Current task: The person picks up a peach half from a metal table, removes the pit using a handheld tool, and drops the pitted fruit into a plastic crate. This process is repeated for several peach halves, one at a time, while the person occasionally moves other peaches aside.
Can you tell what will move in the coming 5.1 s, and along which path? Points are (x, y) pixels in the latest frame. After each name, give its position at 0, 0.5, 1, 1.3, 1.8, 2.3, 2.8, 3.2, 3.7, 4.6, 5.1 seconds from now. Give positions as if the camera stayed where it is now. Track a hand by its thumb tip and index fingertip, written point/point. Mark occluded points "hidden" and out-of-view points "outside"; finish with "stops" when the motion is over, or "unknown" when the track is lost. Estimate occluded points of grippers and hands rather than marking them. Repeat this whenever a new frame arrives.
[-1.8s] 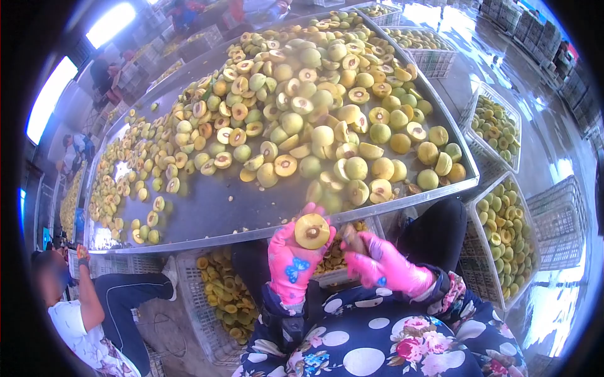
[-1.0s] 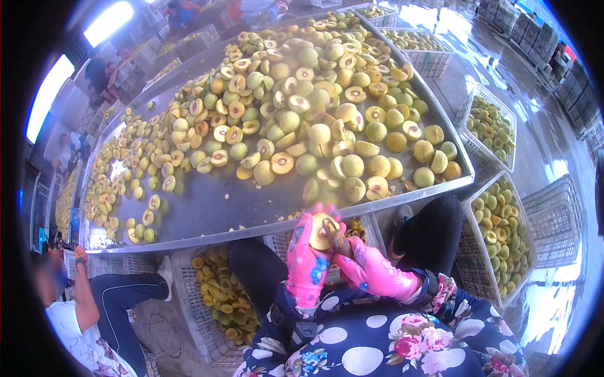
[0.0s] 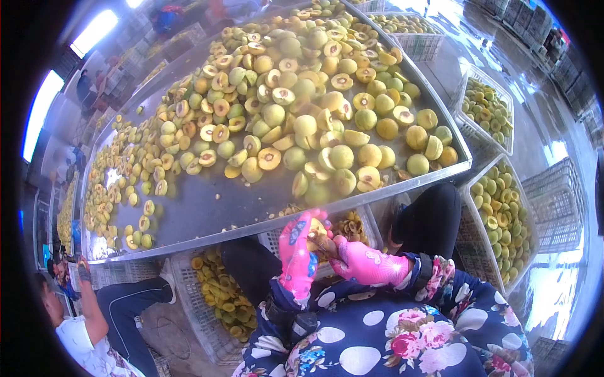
metal pitting tool with wooden handle: (325, 243) (327, 246) (322, 249) (319, 245) (354, 256) (339, 227) (331, 225) (318, 235) (314, 236) (318, 235) (311, 236)
yellow peach half: (318, 232) (316, 234) (314, 235) (288, 230) hidden hidden hidden hidden hidden hidden hidden
yellow peach half: (252, 170) (252, 170) (252, 170) (252, 170) (252, 170) (253, 182) (283, 217) (286, 231) (293, 237) (300, 232) (299, 231)
left hand: (307, 217)/(317, 213) (309, 217)/(322, 218) (298, 219)/(315, 217) (268, 218)/(282, 213) (242, 181)/(228, 170) (234, 182)/(249, 169) (257, 207)/(292, 197) (256, 221)/(289, 208) (265, 220)/(300, 211) (284, 214)/(305, 212) (287, 215)/(292, 210)
right hand: (334, 262)/(331, 244) (334, 263)/(341, 268) (330, 265)/(335, 276) (329, 264)/(326, 273) (356, 265)/(362, 262) (343, 241)/(343, 243) (329, 243)/(323, 241) (330, 256)/(331, 248) (325, 255)/(330, 245) (323, 253)/(329, 250) (320, 251)/(321, 235)

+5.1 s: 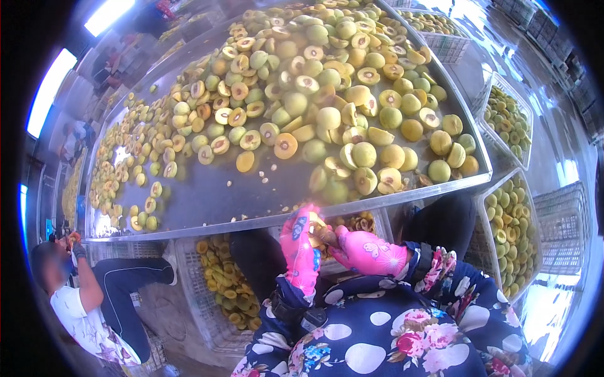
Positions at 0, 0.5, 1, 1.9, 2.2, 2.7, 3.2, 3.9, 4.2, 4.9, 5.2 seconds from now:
metal pitting tool with wooden handle: (327, 236) (325, 239) (325, 243) (350, 259) (353, 249) (353, 249) (359, 245) (361, 228) (358, 235) (352, 244) (348, 247)
orange-yellow peach half: (285, 145) (285, 145) (285, 145) (285, 145) (285, 145) (285, 145) (288, 146) (294, 188) (317, 221) (331, 236) (335, 234)
left hand: (304, 212)/(309, 207) (308, 213)/(312, 210) (308, 219)/(315, 214) (197, 225)/(191, 227) (248, 159)/(236, 157) (205, 229)/(199, 225) (292, 148)/(283, 139) (286, 182)/(303, 178) (290, 208)/(316, 196) (305, 220)/(330, 208) (317, 214)/(330, 209)
right hand: (334, 252)/(336, 235) (332, 255)/(333, 241) (332, 258)/(336, 266) (354, 269)/(364, 266) (356, 261)/(365, 259) (356, 260)/(363, 259) (360, 254)/(367, 252) (364, 242)/(366, 244) (359, 255)/(355, 248) (353, 267)/(348, 256) (349, 266)/(344, 245)

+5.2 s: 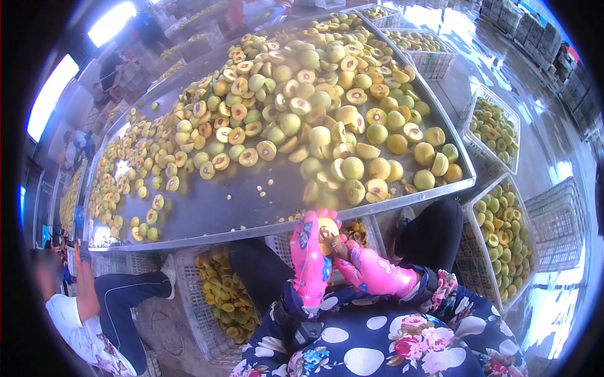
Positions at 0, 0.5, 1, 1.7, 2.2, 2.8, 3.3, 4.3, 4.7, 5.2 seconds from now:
metal pitting tool with wooden handle: (338, 248) (340, 254) (334, 255) (341, 247) (355, 259) (324, 224) (330, 236) (327, 246) (338, 247) (347, 260)
orange-yellow peach half: (326, 235) (331, 239) (330, 239) (199, 259) hidden hidden hidden hidden hidden hidden
yellow peach half: (248, 157) (248, 157) (248, 157) (248, 157) (250, 157) (298, 211) (310, 227) (320, 234) (280, 231) hidden
left hand: (309, 217)/(320, 213) (323, 221)/(333, 223) (311, 223)/(327, 221) (179, 248)/(187, 243) (251, 156)/(244, 160) (286, 200)/(300, 194) (293, 212)/(310, 204) (316, 215)/(322, 217) (265, 216)/(272, 211) (262, 156)/(253, 136)
right hand: (340, 266)/(334, 247) (340, 268)/(347, 276) (342, 265)/(340, 282) (342, 260)/(346, 266) (361, 268)/(365, 263) (326, 242)/(322, 239) (331, 253)/(331, 249) (331, 262)/(333, 269) (345, 260)/(344, 272) (352, 270)/(358, 263)

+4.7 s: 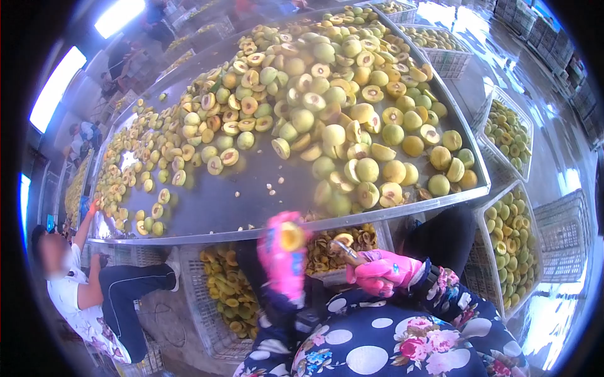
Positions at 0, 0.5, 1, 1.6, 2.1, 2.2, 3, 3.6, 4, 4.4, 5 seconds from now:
metal pitting tool with wooden handle: (351, 255) (357, 264) (362, 246) (354, 239) (355, 256) (357, 258) (371, 244) (354, 248) (352, 254) (354, 258) (346, 262)
yellow-green peach half: (281, 148) (281, 148) (281, 168) (324, 218) (324, 236) (323, 239) (327, 233) (336, 238) (344, 240) (346, 241) (341, 247)
left hand: (276, 220)/(283, 215) (272, 154)/(264, 132) (275, 156)/(283, 155) (297, 205)/(323, 195) (314, 250)/(318, 211) (319, 258)/(318, 216) (306, 215)/(328, 207) (318, 220)/(338, 209) (337, 225)/(346, 219) (342, 224)/(351, 223) (337, 229)/(346, 229)
right hand: (357, 269)/(356, 281) (362, 275)/(368, 267) (359, 258)/(363, 258) (358, 259)/(350, 257) (358, 277)/(350, 265) (360, 278)/(350, 266) (370, 261)/(364, 248) (354, 268)/(358, 266) (355, 273)/(355, 259) (355, 272)/(356, 283) (352, 275)/(351, 291)

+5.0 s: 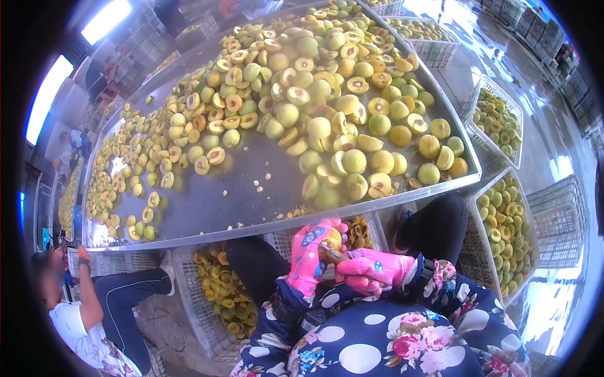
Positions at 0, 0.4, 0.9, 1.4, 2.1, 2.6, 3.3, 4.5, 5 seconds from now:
metal pitting tool with wooden handle: (336, 255) (344, 257) (356, 256) (363, 233) (346, 235) (344, 239) (344, 247) (357, 246) (368, 238)
yellow-green peach half: (330, 240) (247, 249) hidden hidden hidden hidden hidden hidden hidden
yellow-green peach half: (311, 187) (311, 187) (310, 186) (313, 189) (325, 224) (334, 228) (333, 230) hidden hidden
yellow peach half: (297, 147) (297, 147) (297, 147) (297, 147) (297, 147) (297, 147) (297, 147) (297, 147) (299, 162)
left hand: (325, 222)/(335, 222) (238, 230)/(239, 225) (306, 182)/(294, 169) (306, 184)/(313, 177) (305, 204)/(330, 198) (323, 205)/(338, 206) (329, 209)/(340, 215) (293, 138)/(293, 146) (298, 158)/(298, 151)
right hand: (343, 268)/(343, 285) (350, 274)/(355, 277) (358, 268)/(366, 260) (363, 249)/(364, 250) (348, 254)/(348, 254) (351, 258)/(356, 248) (347, 262)/(352, 266) (357, 258)/(367, 258) (366, 250)/(370, 250)

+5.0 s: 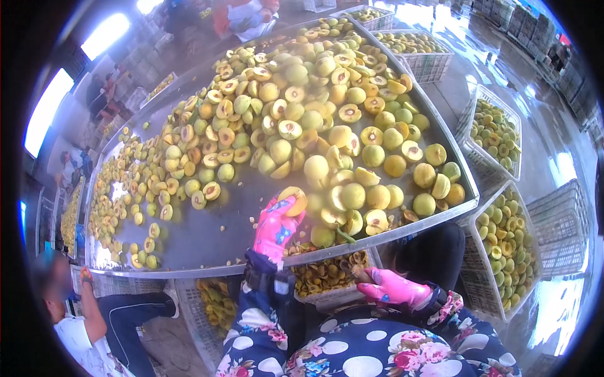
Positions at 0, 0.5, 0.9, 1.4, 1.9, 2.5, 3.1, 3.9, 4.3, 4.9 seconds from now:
metal pitting tool with wooden handle: (362, 275) (341, 273) (341, 279) (337, 277) (333, 283) (330, 282) (321, 282) (318, 287) (318, 293) (313, 303)
yellow peach half: (292, 202) (306, 258) (312, 271) (316, 274) (320, 276) (321, 274) (315, 275) (310, 277) (312, 279) (303, 283)
left hand: (290, 199)/(291, 191) (284, 252)/(309, 235) (291, 264)/(309, 244) (303, 261)/(315, 245) (307, 260)/(318, 251) (312, 258)/(321, 253) (305, 255)/(307, 253) (301, 259)/(303, 255) (307, 263)/(310, 259) (290, 269)/(294, 260)
right hand: (359, 288)/(364, 286) (341, 293)/(337, 287) (341, 298)/(338, 292) (338, 298)/(341, 291) (334, 300)/(334, 284) (337, 295)/(338, 282) (327, 296)/(331, 286) (320, 304)/(327, 304) (321, 310)/(335, 314) (321, 319)/(324, 323)

